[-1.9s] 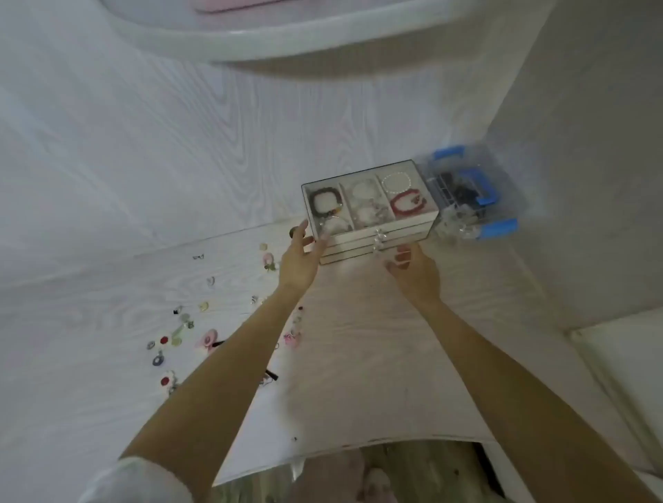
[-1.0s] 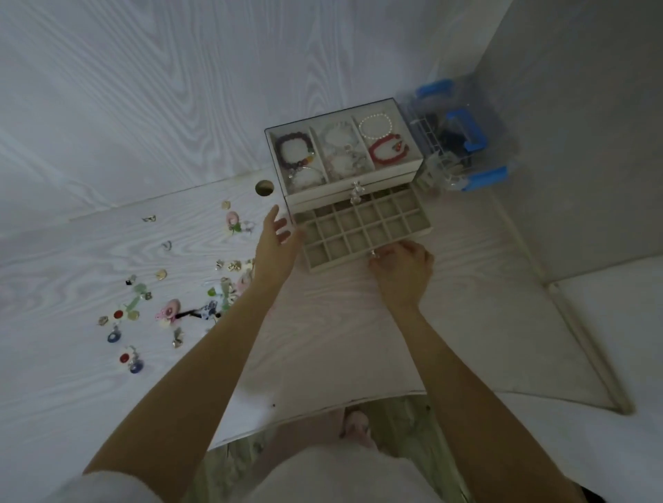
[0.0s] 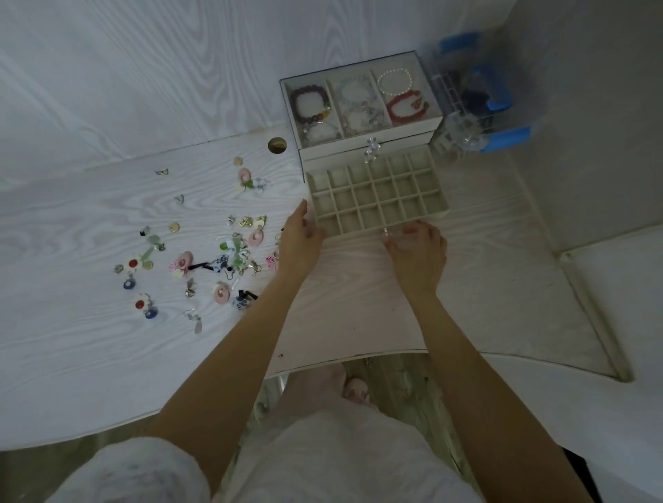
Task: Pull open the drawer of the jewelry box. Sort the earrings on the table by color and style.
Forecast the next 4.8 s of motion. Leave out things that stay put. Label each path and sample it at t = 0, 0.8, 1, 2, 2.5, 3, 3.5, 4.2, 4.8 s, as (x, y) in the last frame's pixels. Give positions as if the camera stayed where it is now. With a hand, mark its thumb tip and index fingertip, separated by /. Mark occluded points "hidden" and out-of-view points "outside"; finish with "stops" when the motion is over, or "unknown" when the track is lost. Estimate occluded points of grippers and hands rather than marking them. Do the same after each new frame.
pale pink ring earring: (222, 294) (216, 294) (214, 294) (298, 303) (310, 294) hidden hidden hidden (315, 282)
pale pink ring earring: (256, 236) (256, 236) (256, 237) (320, 286) (328, 287) hidden hidden hidden (319, 278)
bright pink flower earring: (175, 267) (175, 267) (175, 267) (175, 267) (175, 267) (175, 267) (173, 266) (171, 265) (298, 317)
bright pink flower earring: (272, 260) (272, 260) (272, 260) (272, 260) (272, 260) (272, 260) (264, 253) (270, 263) (314, 309)
pale pink ring earring: (184, 260) (184, 260) (184, 260) (184, 260) (184, 260) (184, 260) (182, 258) (209, 282) (209, 282)
left hand: (321, 224)/(305, 198) (222, 310)/(205, 288) (214, 296)/(213, 287) (302, 308)/(297, 297) (314, 296)/(307, 287) (270, 289)/(269, 272) (185, 262)/(182, 255) (177, 264)/(172, 265) (296, 322)/(289, 312)
right hand: (384, 235)/(401, 230) (266, 272)/(257, 254) (255, 243)/(253, 235) (317, 289)/(312, 282) (326, 291)/(319, 285) (308, 275)/(299, 259) (248, 261)/(253, 250) (262, 263)/(259, 257) (310, 312)/(310, 306)

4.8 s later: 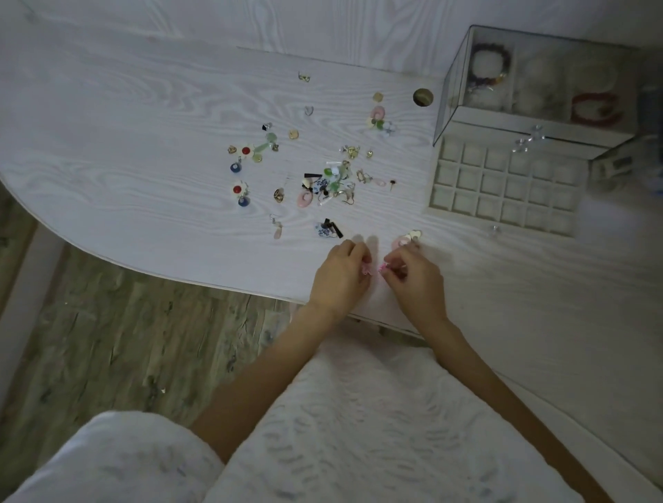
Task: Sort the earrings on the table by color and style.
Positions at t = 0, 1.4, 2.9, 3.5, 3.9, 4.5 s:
pale pink ring earring: (305, 198) (301, 199) (377, 204) (374, 207) (381, 209) (377, 213)
pale pink ring earring: (378, 112) hidden (394, 203) (391, 211) (392, 204) (388, 209)
green and white flower earring: (383, 125) (383, 125) (383, 125) (383, 125) (383, 125) (379, 141)
left hand: (365, 272)/(363, 260) (295, 193)/(296, 192) (370, 208)/(373, 202) (371, 208)/(368, 199) (367, 204)/(370, 196) (335, 174)/(331, 166)
right hand: (383, 269)/(386, 264) (370, 112)/(362, 109) (411, 212)/(404, 194) (391, 216)/(386, 196) (393, 187)/(386, 173) (384, 144)/(377, 131)

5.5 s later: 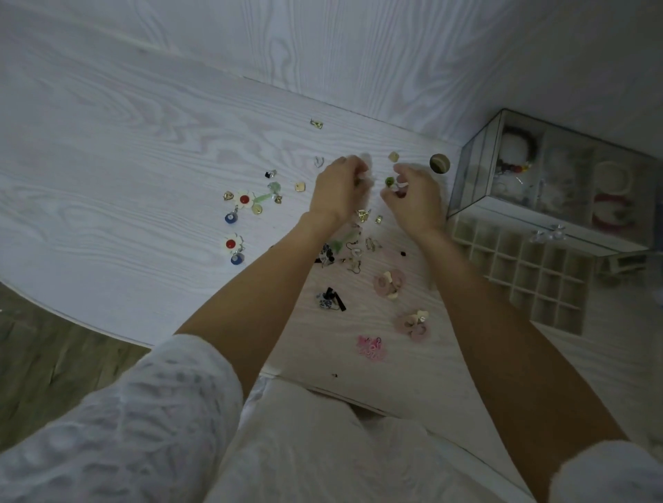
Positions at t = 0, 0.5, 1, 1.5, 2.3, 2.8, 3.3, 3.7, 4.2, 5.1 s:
green and white flower earring: (364, 176) (383, 187) stops
mint green dangling earring: (269, 192) (269, 192) (269, 192) (269, 192) (282, 207) (312, 205) (310, 209) (332, 204) (361, 198) hidden
mint green dangling earring: (338, 246) (338, 246) (338, 246) (338, 246) (334, 242) (330, 196) (332, 202) (332, 200) (402, 183) (423, 218)
left hand: (367, 179)/(363, 172) (374, 190)/(379, 182) (246, 202)/(245, 186) (248, 207)/(247, 191) (273, 216)/(274, 212) (297, 207)/(299, 198) (303, 209)/(306, 204) (310, 210)/(314, 203) (358, 200)/(358, 193) (411, 224)/(418, 210)
right hand: (387, 189)/(394, 167) (391, 196)/(391, 182) (340, 161)/(330, 146) (316, 179)/(308, 176) (340, 230)/(338, 231) (331, 194)/(330, 182) (340, 198)/(333, 187) (332, 206)/(326, 192) (396, 189)/(395, 174) (434, 229)/(426, 210)

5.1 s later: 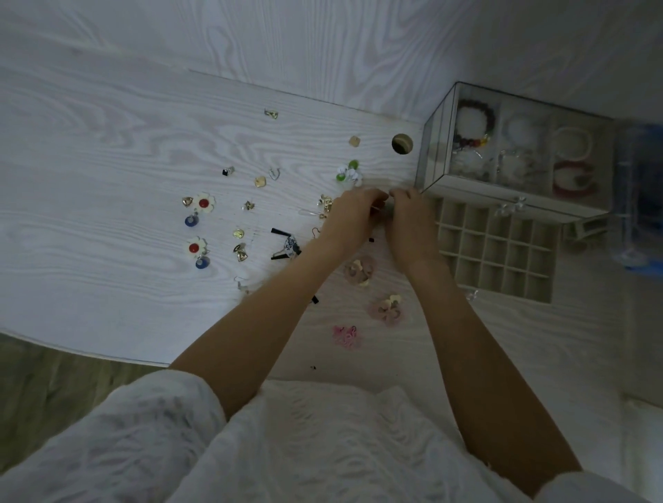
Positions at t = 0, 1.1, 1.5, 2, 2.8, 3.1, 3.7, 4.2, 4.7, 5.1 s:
black ribbon earring with blue pattern: (287, 246) (287, 246) (287, 246) (270, 257) (257, 282) (287, 304) (303, 309) (315, 312) (318, 318) (318, 318)
black ribbon earring with blue pattern: (302, 294) (302, 294) (302, 294) (302, 294) (305, 283) (337, 296) (327, 304) stops
thin white dangling earring: (310, 213) (310, 213) (310, 213) (310, 213) (310, 213) (310, 213) (310, 213) (310, 213) (310, 213) (284, 229)
left hand: (377, 210)/(383, 195) (269, 234)/(268, 231) (279, 255)/(275, 233) (253, 266)/(255, 260) (272, 285)/(271, 281) (305, 304)/(304, 301) (294, 321)/(285, 294) (295, 324)/(294, 290) (288, 297)/(296, 281) (276, 229)/(276, 219)
right hand: (400, 213)/(392, 193) (349, 213)/(339, 194) (324, 229)/(309, 202) (314, 254)/(307, 240) (304, 294)/(314, 280) (334, 304)/(344, 289) (337, 309)/(333, 282) (342, 309)/(333, 286) (330, 298)/(318, 276) (299, 252)/(300, 242)

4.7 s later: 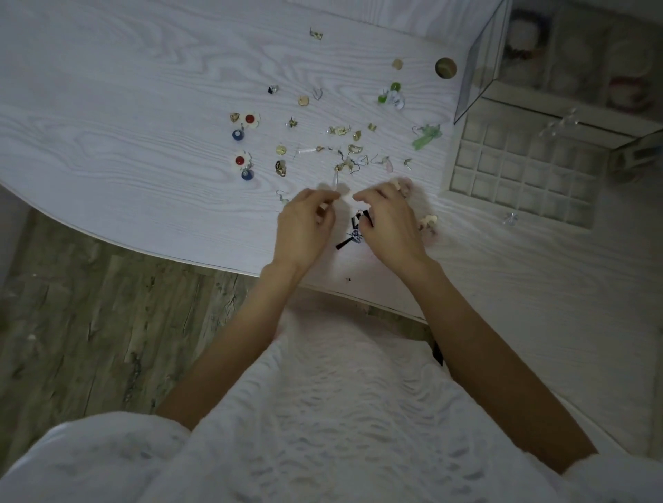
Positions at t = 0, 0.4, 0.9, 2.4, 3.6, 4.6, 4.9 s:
thin white dangling earring: (310, 150) (324, 149) (328, 136) (430, 266) (425, 269) stops
thin white dangling earring: (337, 175) (336, 175) (353, 152) (439, 266) hidden (437, 267) (437, 267)
pink teardrop earring: (282, 198) (282, 198) (282, 198) (282, 198) hidden (362, 201) (404, 215)
pink teardrop earring: (386, 163) (386, 163) (386, 163) (386, 163) hidden (421, 211) (482, 238)
left hand: (328, 206)/(336, 192) (318, 143)/(317, 137) (323, 138)/(321, 140) (427, 277)/(429, 260) (333, 175)/(332, 174) (362, 200)/(363, 197) (461, 233)/(461, 231)
right hand: (368, 211)/(357, 191) (339, 167)/(340, 160) (358, 149)/(360, 149) (444, 280)/(445, 255) (389, 152)/(383, 151) (426, 215)/(437, 214) (483, 236)/(488, 236)

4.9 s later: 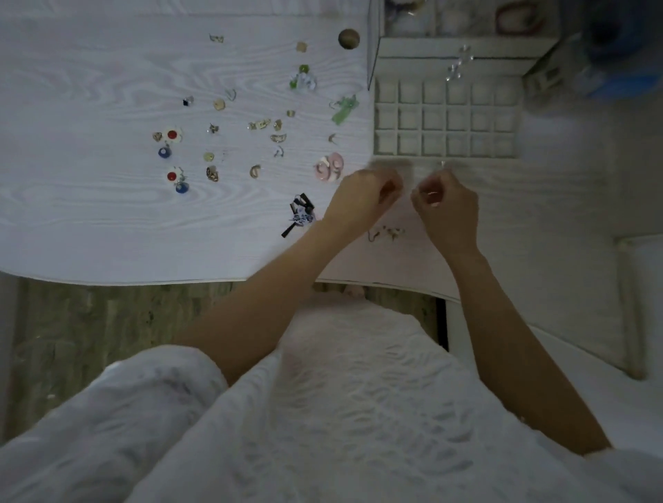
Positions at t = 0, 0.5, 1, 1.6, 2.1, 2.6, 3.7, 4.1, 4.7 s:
pink teardrop earring: (335, 190) (403, 195) (403, 197) hidden hidden hidden (406, 193) stops
gold half-hoop earring: (255, 171) (255, 171) (255, 171) hidden hidden (297, 182) (447, 223) (447, 225) hidden
gold half-hoop earring: (278, 138) (278, 138) (278, 138) (278, 138) (271, 137) (377, 185) (439, 226) (438, 227) hidden
left hand: (393, 194)/(394, 192) (398, 201)/(402, 184) (395, 202)/(404, 186) (264, 165)/(256, 147) (248, 176)/(252, 174) (323, 187)/(322, 188) (424, 222)/(431, 215) (419, 225)/(433, 212) (371, 200)/(375, 195)
right hand: (416, 191)/(421, 190) (434, 213)/(433, 193) (413, 207)/(419, 187) (333, 159)/(321, 152) (276, 132)/(274, 125) (378, 188)/(375, 183) (444, 233)/(438, 219) (445, 234)/(440, 218) (436, 208)/(423, 202)

